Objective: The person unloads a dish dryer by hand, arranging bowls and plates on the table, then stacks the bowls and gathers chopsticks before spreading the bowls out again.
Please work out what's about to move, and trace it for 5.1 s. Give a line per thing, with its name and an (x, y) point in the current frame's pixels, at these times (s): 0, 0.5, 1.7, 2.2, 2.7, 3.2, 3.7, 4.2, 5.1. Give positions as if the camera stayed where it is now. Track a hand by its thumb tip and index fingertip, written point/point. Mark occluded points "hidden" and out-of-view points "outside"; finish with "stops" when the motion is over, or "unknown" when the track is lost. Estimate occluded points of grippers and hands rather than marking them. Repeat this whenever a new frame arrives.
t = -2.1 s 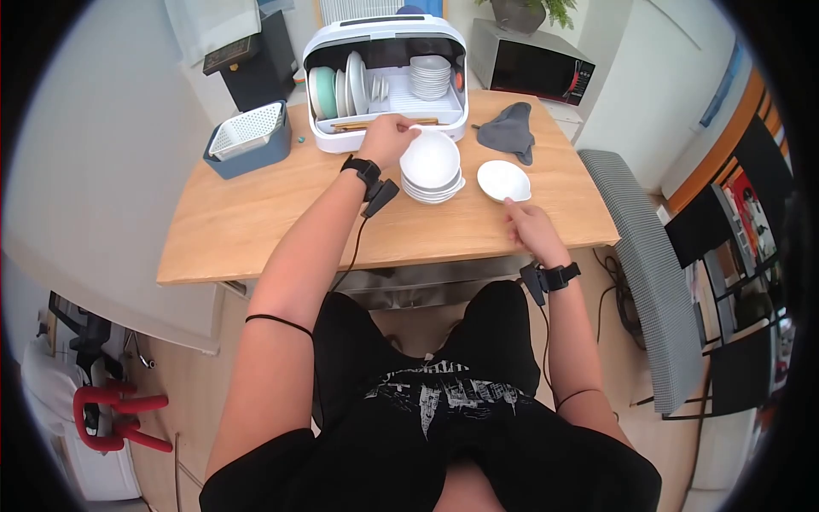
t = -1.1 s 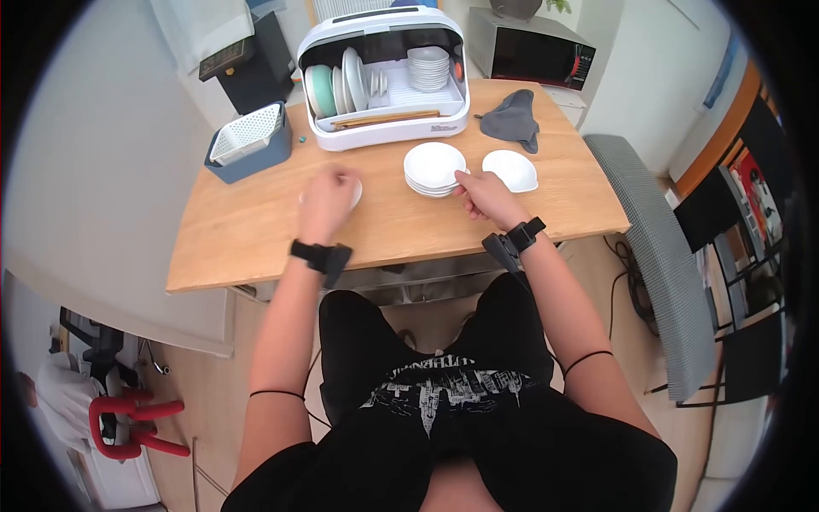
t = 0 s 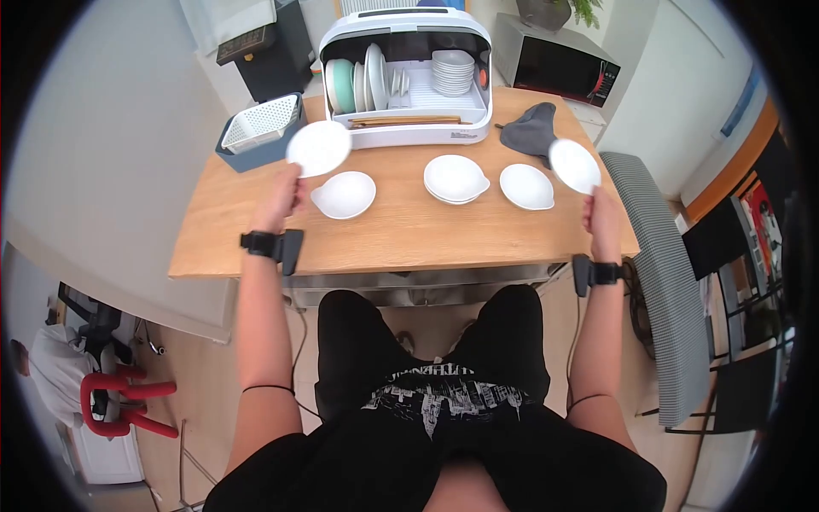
round white bowl with tab handle: (319, 147) (278, 204) (328, 185) (336, 184) (291, 195) stops
round white bowl with tab handle: (575, 166) (576, 192) (565, 186) stops
round white bowl with tab handle: (454, 177) (454, 177) (460, 165) (379, 231) (342, 199) (343, 192) stops
left hand: (296, 166)/(302, 186) (263, 221)/(267, 237) (315, 197)/(317, 217) (318, 194)/(322, 215) (275, 207)/(283, 227) (280, 198)/(280, 217) (345, 224)/(344, 214) (336, 220)/(329, 204) (333, 217)/(328, 211)
right hand: (597, 186)/(587, 202) (598, 206)/(589, 221) (495, 173)/(494, 198) (412, 227)/(416, 252) (360, 219)/(357, 234) (462, 208)/(453, 216) (526, 218)/(526, 208) (520, 205)/(520, 201) (517, 210)/(517, 199)

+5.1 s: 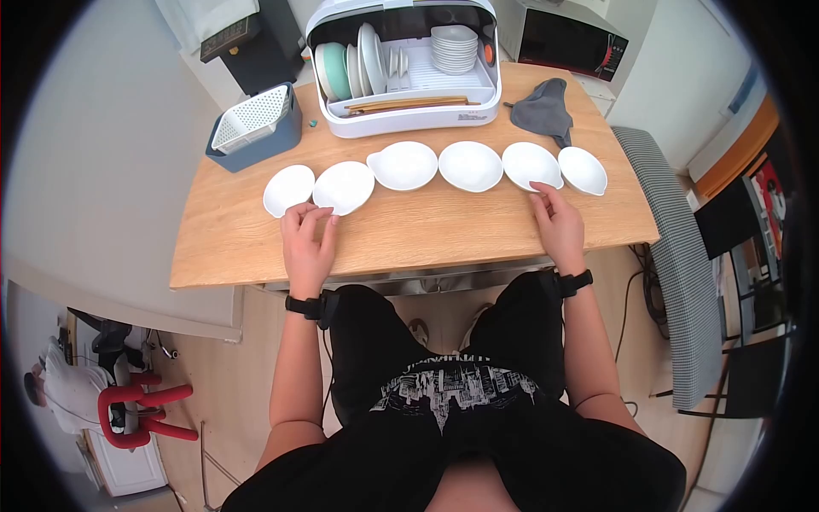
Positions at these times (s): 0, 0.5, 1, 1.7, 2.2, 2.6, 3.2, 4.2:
round white bowl with tab handle: (531, 166) (531, 166) (531, 166) (531, 166) (531, 166) (538, 177) (608, 170) (564, 166)
round white bowl with tab handle: (406, 165) (406, 165) (406, 165) (406, 165) (406, 165) (406, 165) (406, 165) (426, 191)
round white bowl with tab handle: (289, 189) (289, 189) (289, 189) (307, 176) (340, 181) (338, 180) (396, 148) (419, 175)
round white bowl with tab handle: (582, 170) (582, 170) (582, 170) (582, 170) (582, 170) (582, 170) (582, 170) (562, 175)
round white bowl with tab handle: (343, 187) (343, 187) (343, 187) (343, 187) (343, 187) (341, 192) (401, 158) (422, 184)
round white bowl with tab handle: (471, 166) (471, 166) (471, 166) (521, 145) (538, 166) (537, 164) (609, 162) (565, 157)
left hand: (335, 218)/(330, 212) (335, 219)/(329, 212) (323, 219)/(318, 210) (310, 213)/(308, 202) (344, 213)/(341, 202) (354, 213)/(347, 203) (404, 183)/(401, 173) (423, 215)/(426, 202)
right hand: (534, 198)/(533, 186) (533, 199)/(534, 188) (529, 203)/(529, 184) (531, 182)/(532, 175) (550, 197)/(552, 191) (536, 197)/(539, 188) (606, 187)/(611, 180) (563, 191)/(568, 179)

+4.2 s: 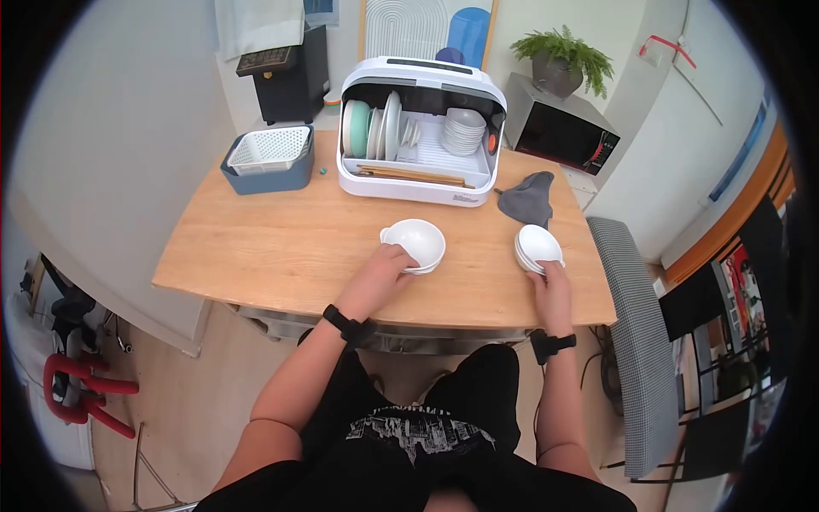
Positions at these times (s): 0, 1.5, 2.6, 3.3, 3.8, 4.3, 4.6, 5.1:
round white bowl with tab handle: (540, 244) (442, 242) (431, 239) (432, 240) (425, 244) (418, 183) (442, 132) (454, 123)
square white bowl: (465, 122) (465, 122) (466, 120) (457, 121) (470, 132) (511, 235) stops
left hand: (411, 277)/(415, 266) (444, 289)/(436, 220) (421, 252)/(411, 235) (420, 253)/(411, 235) (412, 258)/(408, 235) (409, 197)/(421, 186) (437, 142)/(446, 139) (452, 127)/(454, 133)
right hand: (534, 274)/(539, 264) (482, 247)/(476, 244) (469, 119)/(485, 136) (457, 130)/(456, 134) (478, 147)/(465, 139) (524, 246)/(506, 237) (521, 247)/(502, 238) (544, 244)/(538, 237)

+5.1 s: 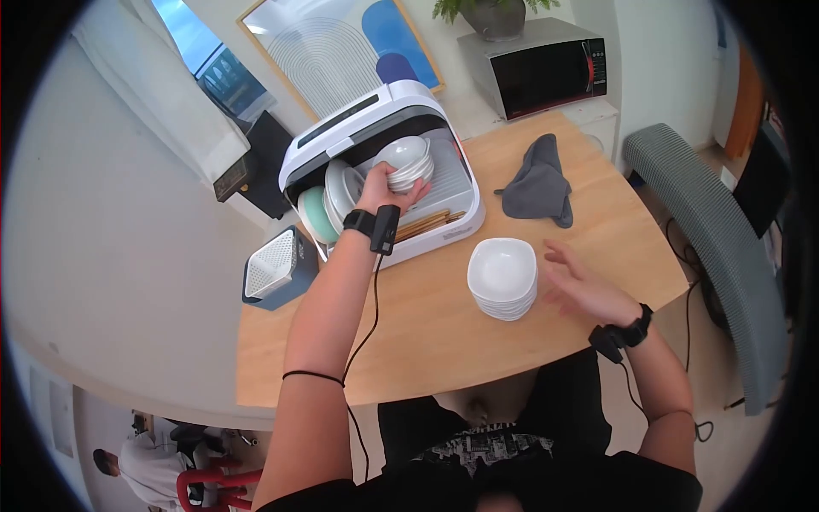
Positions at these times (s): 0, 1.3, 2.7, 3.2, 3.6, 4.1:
round white bowl with tab handle: (403, 156) (426, 148) stops
square white bowl: (502, 269) (502, 269) (392, 326) (377, 330) (381, 327) (361, 330)
square white bowl: hidden hidden (485, 276) (404, 286) (524, 271) (514, 277)
left hand: (398, 167)/(412, 165) (433, 210)/(422, 181) (413, 351)/(392, 297) (405, 349)/(376, 302) (408, 350)/(375, 298) (449, 324)/(434, 263)
right hand: (546, 269)/(550, 245) (638, 221)/(624, 200) (466, 305)/(470, 246) (393, 312)/(388, 261) (506, 288)/(520, 242) (496, 302)/(504, 254)

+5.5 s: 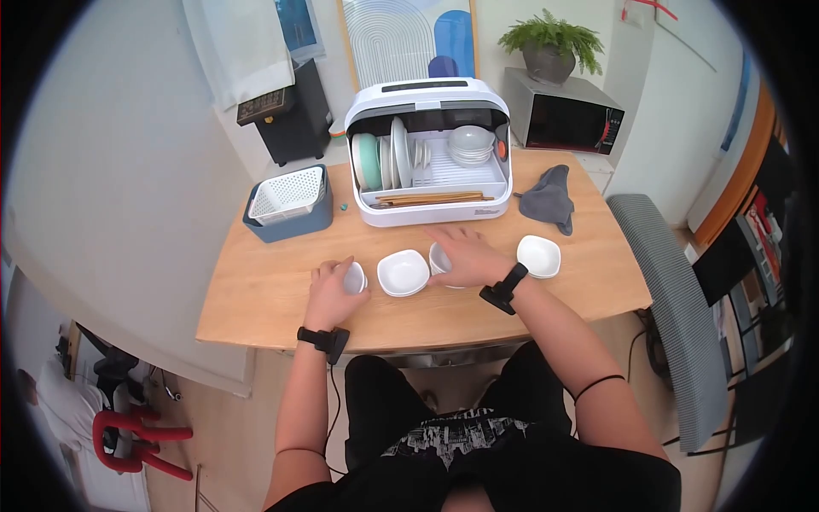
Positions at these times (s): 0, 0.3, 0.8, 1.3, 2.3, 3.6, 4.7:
square white bowl: (403, 271) (403, 271) (416, 270) (431, 268) stops
square white bowl: (448, 257) (447, 255) (496, 215) (582, 259) stops
square white bowl: hidden hidden (454, 258) (464, 257) (431, 318) (384, 318) (394, 298)
square white bowl: hidden hidden hidden hidden (446, 259) (394, 241) (394, 241)
left hand: (366, 291)/(351, 259) (376, 288)/(356, 258) (436, 282)/(427, 239) (471, 281)/(468, 235) (438, 347)/(436, 296) (399, 341)/(384, 296) (407, 325)/(388, 282)
right hand: (434, 283)/(428, 228) (439, 280)/(436, 236) (481, 234)/(491, 195) (569, 270)/(581, 243) (433, 283)/(433, 237) (479, 310)/(479, 264) (463, 267)/(467, 227)

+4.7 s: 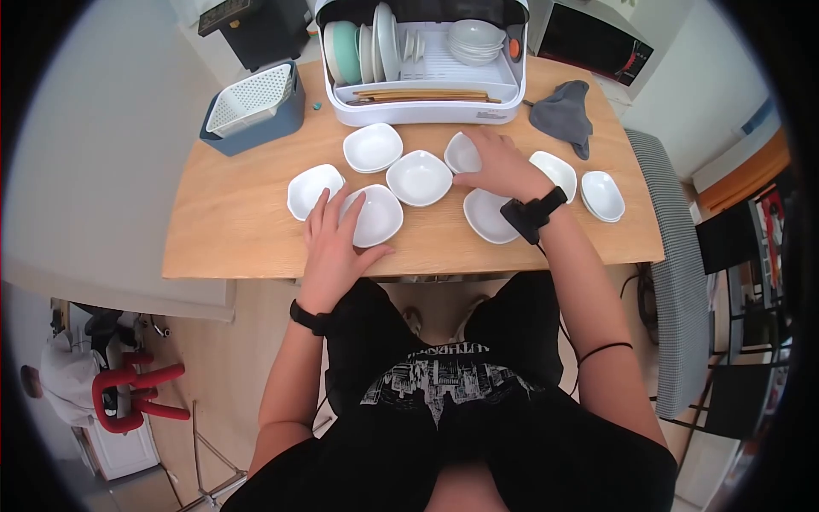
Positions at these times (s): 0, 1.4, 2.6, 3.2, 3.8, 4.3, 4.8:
square white bowl: (315, 189) (301, 143) (310, 145) stops
square white bowl: (554, 174) (532, 121) (542, 129) stops
square white bowl: hidden (547, 179) (570, 152) (606, 153) stops
square white bowl: (603, 195) (603, 195) (603, 195) (603, 195) (597, 184) (604, 178) (575, 235)
square white bowl: (372, 145) (372, 145) (381, 141) (359, 127) (266, 205) (279, 205) (284, 203)
left hand: (388, 250)/(364, 197) (317, 152)/(287, 123) (380, 171)/(377, 115) (363, 158)/(354, 108) (277, 228)/(256, 185) (292, 228)/(268, 188) (298, 221)/(270, 185)
right hand: (460, 180)/(467, 131) (520, 135)/(543, 114) (562, 174)/(577, 121) (593, 164)/(613, 141) (580, 194)/(597, 161) (590, 182)/(613, 153) (559, 253)/(578, 200)

